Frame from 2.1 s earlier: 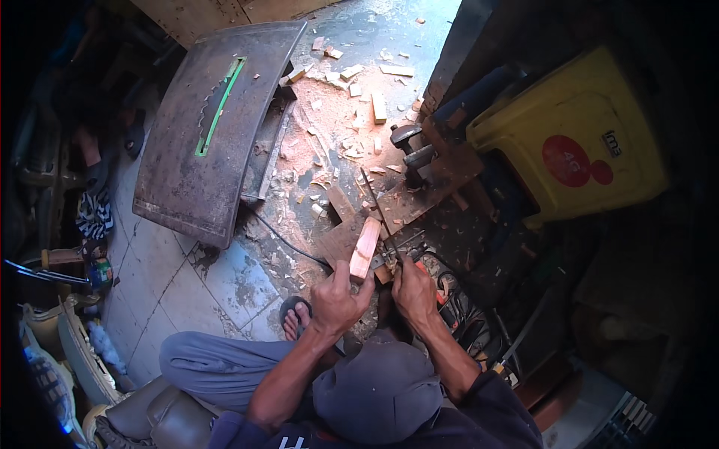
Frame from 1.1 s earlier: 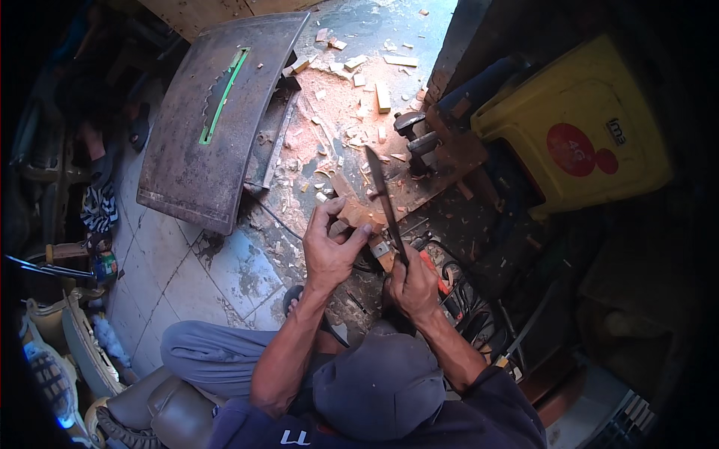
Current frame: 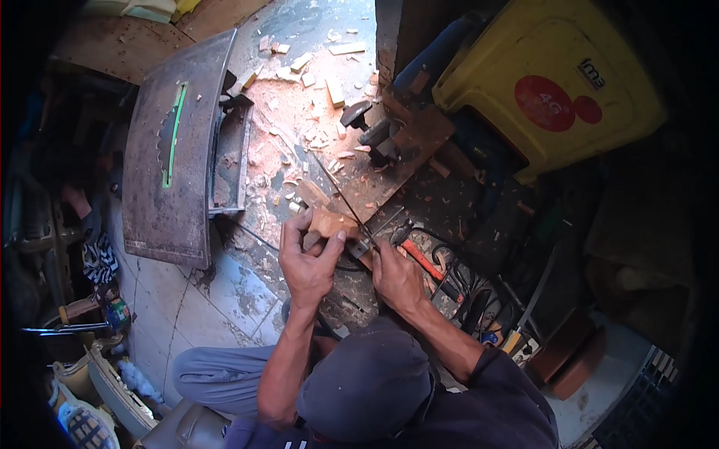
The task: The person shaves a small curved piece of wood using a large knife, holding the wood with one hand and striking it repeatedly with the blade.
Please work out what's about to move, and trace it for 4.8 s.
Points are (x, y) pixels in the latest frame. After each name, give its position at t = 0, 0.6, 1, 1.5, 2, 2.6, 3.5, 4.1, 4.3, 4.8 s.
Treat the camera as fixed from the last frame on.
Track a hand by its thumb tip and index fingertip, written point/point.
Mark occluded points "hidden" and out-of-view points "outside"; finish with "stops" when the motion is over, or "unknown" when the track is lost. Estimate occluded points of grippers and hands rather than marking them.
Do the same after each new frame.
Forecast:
curved piece of wood: (333, 224) (326, 228) (329, 226) (332, 226) (330, 226) (327, 228) (327, 224) (338, 240) (328, 241) (335, 241)
left hand: (336, 233)/(312, 215) (333, 234)/(307, 218) (332, 237)/(304, 221) (333, 238)/(304, 219) (332, 241)/(300, 222) (330, 242)/(296, 222) (331, 236)/(297, 219) (332, 241)/(316, 233) (329, 244)/(314, 237) (333, 242)/(320, 241)

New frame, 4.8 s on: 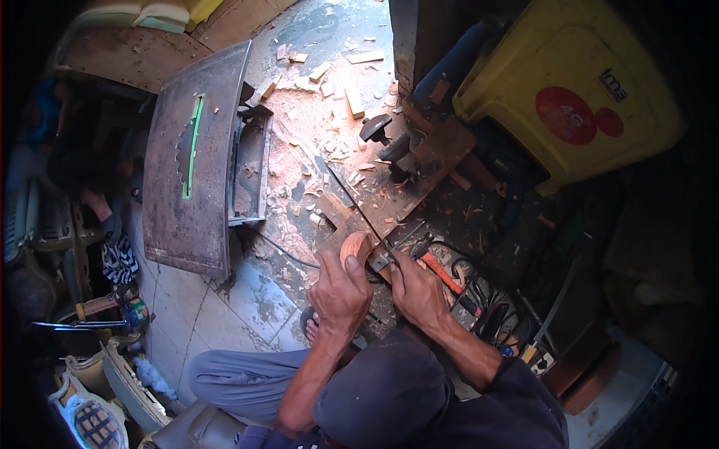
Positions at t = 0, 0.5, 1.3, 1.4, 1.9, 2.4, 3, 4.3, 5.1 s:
large dark knife: (362, 214) (358, 216) (365, 215) (358, 231) (358, 224) (356, 217) (366, 217) (441, 222) (441, 222)
curved piece of wood: (355, 249) (357, 247) (354, 256) (351, 259) (351, 260) (349, 261) (335, 256) (324, 249) (344, 259)
left hand: (353, 251)/(340, 249) (360, 257)/(345, 249) (355, 278)/(336, 264) (355, 277)/(336, 264) (352, 283)/(335, 270) (350, 279)/(333, 266) (314, 273)/(315, 267) (360, 292)/(348, 268) (350, 294)/(341, 272)
right hand: (391, 269)/(392, 248) (388, 263)/(387, 248) (393, 269)/(392, 253) (390, 270)/(389, 253) (388, 272)/(388, 254) (391, 270)/(391, 253) (405, 256)/(407, 234) (320, 268)/(334, 236) (312, 294)/(309, 287)

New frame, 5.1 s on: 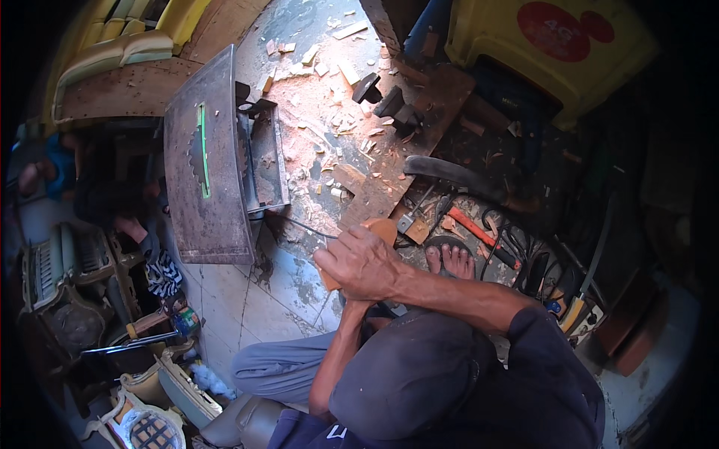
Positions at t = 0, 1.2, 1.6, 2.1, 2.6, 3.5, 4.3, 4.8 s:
large dark knife: (455, 174) (455, 174) (455, 174) (455, 174) (455, 174) (386, 182) (424, 169) (375, 190)
curved piece of wood: (371, 232) (340, 241) (347, 237) (346, 222) (341, 213) (373, 208) (371, 198) (383, 192)
left hand: (381, 267)/(371, 246) (367, 250)/(361, 229) (371, 250)/(368, 226) (361, 245)/(353, 222) (350, 237)/(337, 210) (340, 212)/(360, 209) (341, 204)/(356, 206) (347, 198)/(362, 206)
right hand: (339, 270)/(333, 262) (383, 210)/(393, 177) (422, 214)/(420, 203) (471, 201)/(470, 194) (506, 210)/(507, 196) (418, 251)/(420, 230) (421, 243)/(421, 235) (418, 237)/(421, 230)

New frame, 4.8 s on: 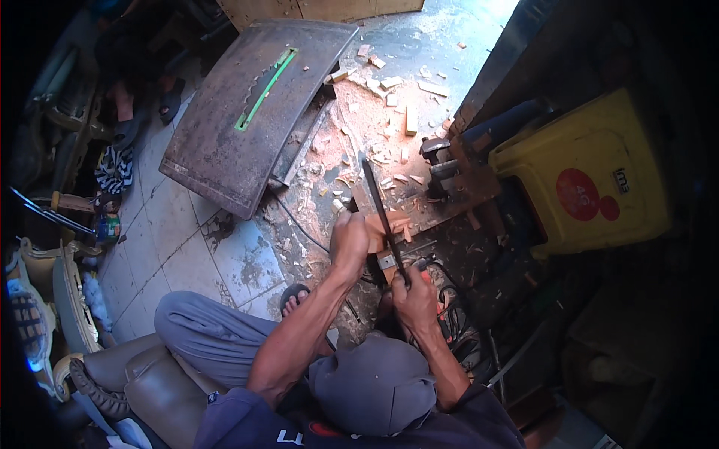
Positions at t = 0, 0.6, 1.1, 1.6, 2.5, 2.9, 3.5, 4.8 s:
large dark knife: (385, 224) (481, 277) (389, 215) (408, 214) (510, 249) (392, 224) (393, 223) (451, 213)
right hand: (398, 278)/(401, 275) (406, 278)/(407, 269) (401, 274)/(402, 266) (408, 275)/(407, 261) (416, 280)/(413, 270) (413, 277)/(413, 271) (413, 276)/(410, 276) (405, 279)/(408, 276)

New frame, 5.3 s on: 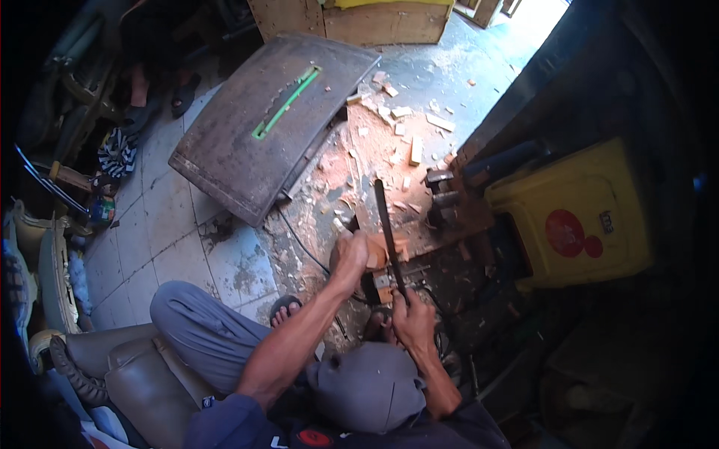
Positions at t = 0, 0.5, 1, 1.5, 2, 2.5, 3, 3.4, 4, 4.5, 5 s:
large dark knife: (389, 240) (396, 245) (501, 315) (411, 228) (394, 231) (390, 234) (390, 233) (400, 210) (409, 209) (424, 235) (403, 239)
left hand: (360, 229)/(360, 247) (365, 226)/(363, 246) (365, 229)/(362, 244) (361, 229)/(362, 246) (355, 232)/(355, 246) (361, 229)/(358, 243) (362, 230)/(359, 245) (352, 238)/(360, 243) (371, 275)/(365, 252) (378, 257)/(376, 235) (377, 258)/(380, 237)
right hand: (402, 295)/(401, 288) (404, 292)/(406, 283) (415, 295)/(415, 283) (405, 290)/(415, 275) (404, 287)/(407, 275) (404, 289)/(407, 273) (400, 288)/(410, 271) (387, 256)/(391, 242) (397, 248)/(389, 241) (404, 288)/(409, 269) (405, 288)/(404, 278)

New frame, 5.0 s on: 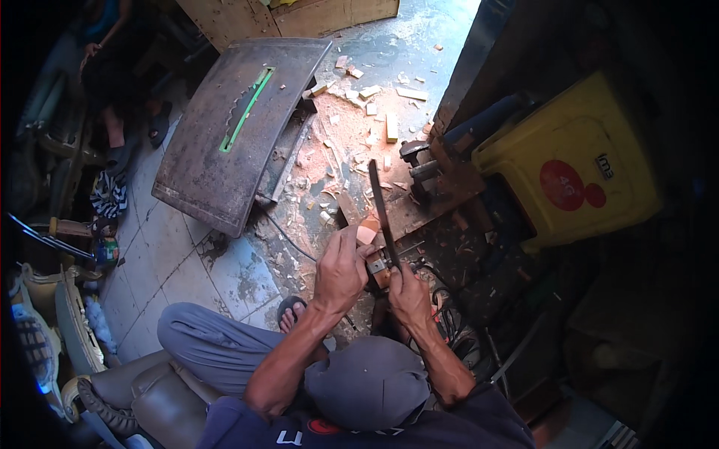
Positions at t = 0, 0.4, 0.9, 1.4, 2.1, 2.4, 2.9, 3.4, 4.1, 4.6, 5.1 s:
large dark knife: (384, 221) (373, 214) (469, 253) (401, 207) (474, 254) (420, 223) (447, 211) (371, 211) (489, 251) (387, 197) (369, 210)
curved piece of wood: (367, 230) (361, 230) (366, 228) (357, 225) (369, 225) (371, 225) (352, 223) (355, 226) (353, 222) (355, 221) (360, 220)
left hand: (358, 246)/(356, 224) (350, 248)/(350, 226) (348, 250)/(348, 226) (343, 250)/(344, 222) (355, 248)/(353, 222) (352, 249)/(350, 222) (338, 252)/(336, 225) (351, 246)/(344, 223) (346, 243)/(336, 225) (341, 240)/(333, 226) (349, 236)/(342, 224)
right hand: (396, 271)/(394, 261) (392, 270)/(394, 256) (400, 280)/(397, 262) (399, 276)/(396, 264) (399, 276)/(398, 260) (395, 270)/(397, 264) (393, 284)/(390, 274) (390, 275)/(390, 262) (388, 273)/(388, 259) (389, 271)/(387, 256) (385, 259)/(385, 244)

